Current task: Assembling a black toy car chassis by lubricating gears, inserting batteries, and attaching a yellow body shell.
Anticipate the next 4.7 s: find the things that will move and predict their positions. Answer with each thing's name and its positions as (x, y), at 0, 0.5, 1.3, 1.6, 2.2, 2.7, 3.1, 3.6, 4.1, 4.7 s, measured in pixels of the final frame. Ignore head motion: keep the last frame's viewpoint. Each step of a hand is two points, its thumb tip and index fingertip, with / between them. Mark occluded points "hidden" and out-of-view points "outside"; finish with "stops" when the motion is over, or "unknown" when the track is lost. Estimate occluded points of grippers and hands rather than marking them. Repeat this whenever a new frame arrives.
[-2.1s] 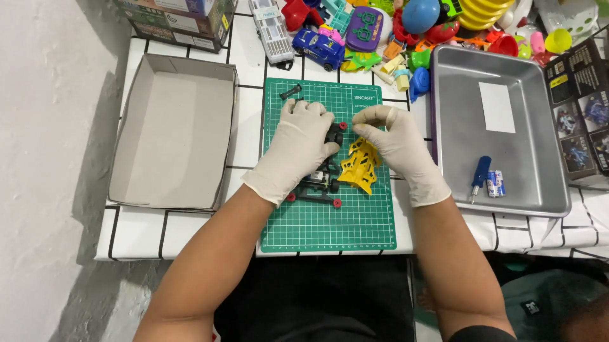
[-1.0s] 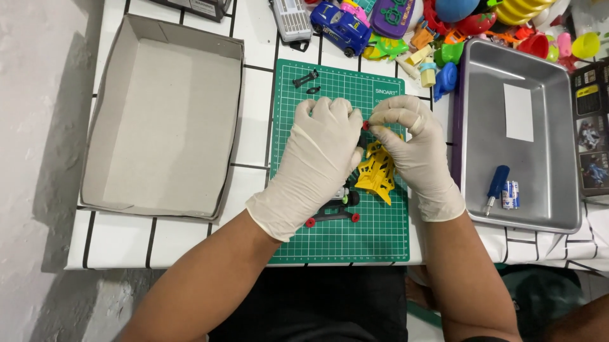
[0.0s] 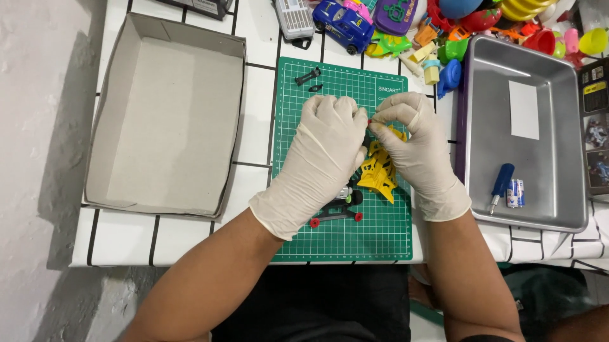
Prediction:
black toy car chassis: (346, 191) (346, 191) (341, 169) (343, 174) (343, 174) (343, 174) (343, 174) (343, 174) (335, 155) (328, 161)
left hand: (367, 141)/(361, 118) (362, 145)/(360, 118) (351, 122)/(348, 89) (298, 173)/(298, 160) (291, 174)/(294, 175) (353, 221)/(346, 201) (373, 244)/(374, 226) (383, 259)/(390, 234) (348, 208)/(353, 181) (352, 218)/(351, 186)
right hand: (369, 123)/(373, 123) (374, 124)/(374, 123) (391, 120)/(394, 107) (400, 123)/(401, 109) (404, 124)/(404, 115) (364, 232)/(371, 230) (370, 248)/(378, 246) (388, 247)/(393, 244) (367, 214)/(367, 212) (363, 215)/(365, 212)

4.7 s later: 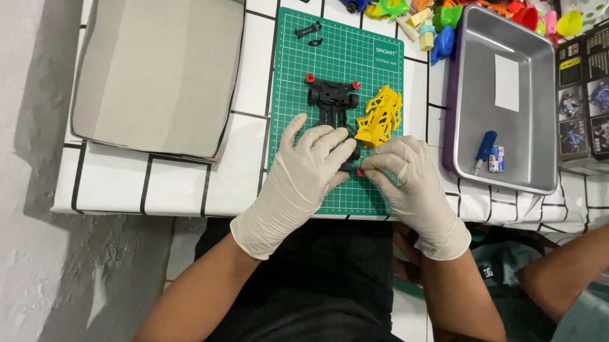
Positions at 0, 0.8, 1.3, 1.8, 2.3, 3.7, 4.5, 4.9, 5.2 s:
right hand: (363, 170)/(365, 167) (362, 172)/(367, 169) (362, 176)/(364, 169) (365, 174)/(368, 169) (362, 174)/(369, 173) (381, 176)/(378, 172) (369, 171)/(369, 169) (364, 175)/(363, 172) (363, 175)/(361, 170)

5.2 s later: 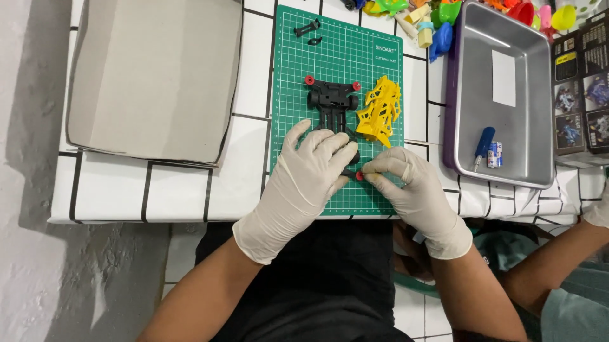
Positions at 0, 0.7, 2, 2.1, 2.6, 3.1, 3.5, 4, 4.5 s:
black toy car chassis: (333, 117) (333, 118) (336, 117) (336, 116) (349, 132) (349, 132) (349, 132) (349, 132) (332, 130)
left hand: (355, 176)/(357, 144) (353, 175)/(358, 145) (351, 178)/(358, 145) (354, 180)/(360, 143) (305, 148)/(309, 135) (298, 120)/(288, 121) (386, 200)/(384, 171) (387, 227)/(384, 184) (325, 105)/(301, 98)
right hand: (364, 176)/(363, 171) (362, 177)/(363, 175) (382, 180)/(385, 175) (386, 184)/(386, 175) (392, 179)/(390, 168) (394, 180)/(393, 171) (395, 213)/(395, 196) (372, 219)/(371, 213) (370, 98)/(367, 90)

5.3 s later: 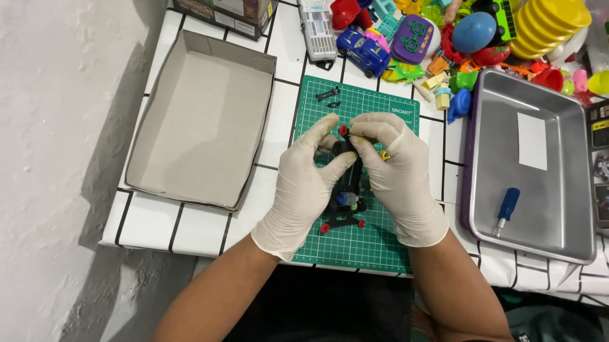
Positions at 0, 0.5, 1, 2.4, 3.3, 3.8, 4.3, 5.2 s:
black toy car chassis: (348, 181) (347, 186) (346, 187) (348, 190) stops
left hand: (353, 157)/(335, 121) (357, 160)/(340, 122) (357, 160)/(340, 122) (358, 160)/(343, 124) (359, 164)/(345, 128) (361, 162)/(346, 126) (360, 163)/(346, 127) (357, 163)/(345, 131)
right hand: (353, 134)/(352, 128) (353, 131)/(353, 126) (351, 131)/(351, 126) (352, 135)/(346, 130) (352, 132)/(347, 132) (347, 130)/(347, 140) (355, 134)/(354, 127) (354, 142)/(346, 133)

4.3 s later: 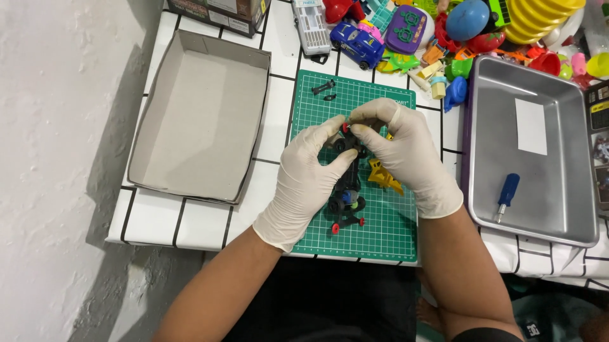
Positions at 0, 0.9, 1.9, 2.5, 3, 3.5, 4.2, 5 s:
black toy car chassis: (346, 181) (347, 183) (346, 181) (346, 181) (346, 181) (336, 168) (328, 171) (324, 170)
left hand: (357, 152)/(341, 117) (355, 153)/(341, 122) (299, 174)/(305, 169) (331, 211)/(336, 210) (318, 229)/(326, 223) (302, 220)/(298, 217) (311, 218)/(304, 217) (313, 215)/(305, 213)
right hand: (350, 124)/(350, 117) (351, 131)/(342, 123) (391, 123)/(377, 109) (336, 214)/(333, 206) (324, 233)/(324, 230) (315, 221)/(310, 217) (314, 216)/(310, 216) (313, 216)/(312, 216)

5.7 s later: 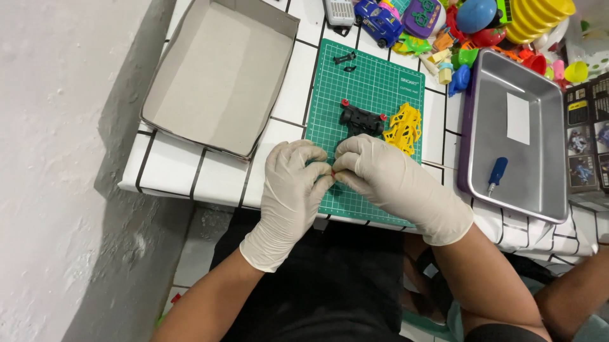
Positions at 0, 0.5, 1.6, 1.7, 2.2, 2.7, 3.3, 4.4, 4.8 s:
black toy car chassis: (360, 126) (371, 126) (416, 131) (421, 126) (436, 109) (436, 109) (390, 126) (391, 126) (401, 123)
yellow car body shell: (403, 128) (403, 128) (434, 129) (425, 129) stops
black plastic battery clip: (344, 58) (344, 58) (344, 58) (344, 58) (344, 61) (393, 143) (367, 128) (368, 128) hidden
left hand: (335, 176)/(327, 174) (338, 177)/(329, 176) (359, 134)/(351, 136) (360, 130)/(353, 133) (341, 55)/(343, 55) (401, 130)/(405, 128) (357, 141)/(371, 115) (354, 141)/(369, 125) (358, 136)/(368, 127)
right hand: (338, 174)/(340, 175) (340, 175)/(340, 173) (426, 155)/(434, 133) (419, 159)/(425, 136) (428, 168)/(444, 141) (383, 167)/(396, 143) (375, 138)/(372, 132) (383, 146)/(383, 131) (404, 153)/(433, 128)

